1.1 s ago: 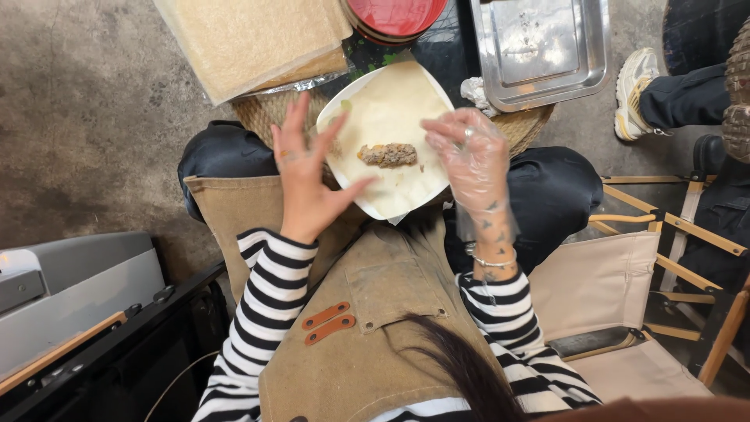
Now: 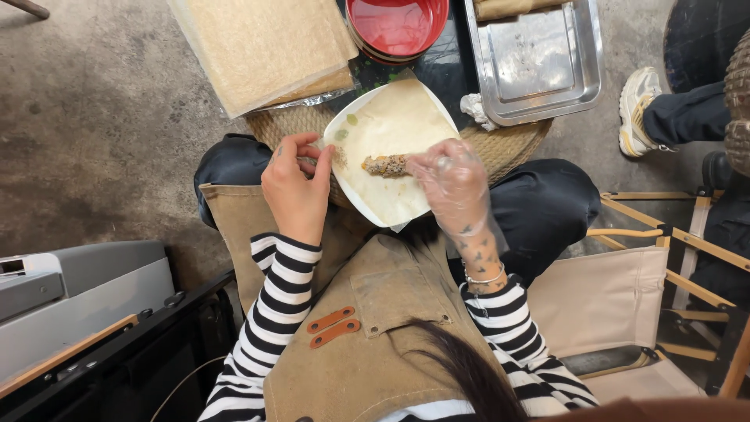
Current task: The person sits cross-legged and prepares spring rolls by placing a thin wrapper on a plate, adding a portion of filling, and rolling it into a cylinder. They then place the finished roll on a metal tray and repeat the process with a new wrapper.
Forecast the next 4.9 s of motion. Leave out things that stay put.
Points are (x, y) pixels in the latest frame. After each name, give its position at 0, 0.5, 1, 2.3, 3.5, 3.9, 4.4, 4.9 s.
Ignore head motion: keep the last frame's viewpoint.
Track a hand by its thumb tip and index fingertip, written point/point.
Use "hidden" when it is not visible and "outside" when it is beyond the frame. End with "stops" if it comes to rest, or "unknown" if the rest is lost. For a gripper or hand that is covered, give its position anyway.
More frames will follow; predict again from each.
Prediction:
thin pale spring roll wrapper: (395, 151) (405, 147) stops
left hand: (330, 150)/(315, 139) (374, 147)/(344, 111) (359, 148)/(344, 117) (391, 173)/(396, 152) (397, 174)/(386, 152) (393, 171)/(386, 152) (389, 168)/(382, 155) (390, 167)/(381, 157)
right hand: (404, 162)/(416, 163) (395, 152)/(391, 150) (399, 141)/(405, 141) (474, 157)/(482, 133) (484, 146)/(484, 112) (419, 177)/(431, 153) (396, 176)/(400, 151) (405, 172)/(411, 150)

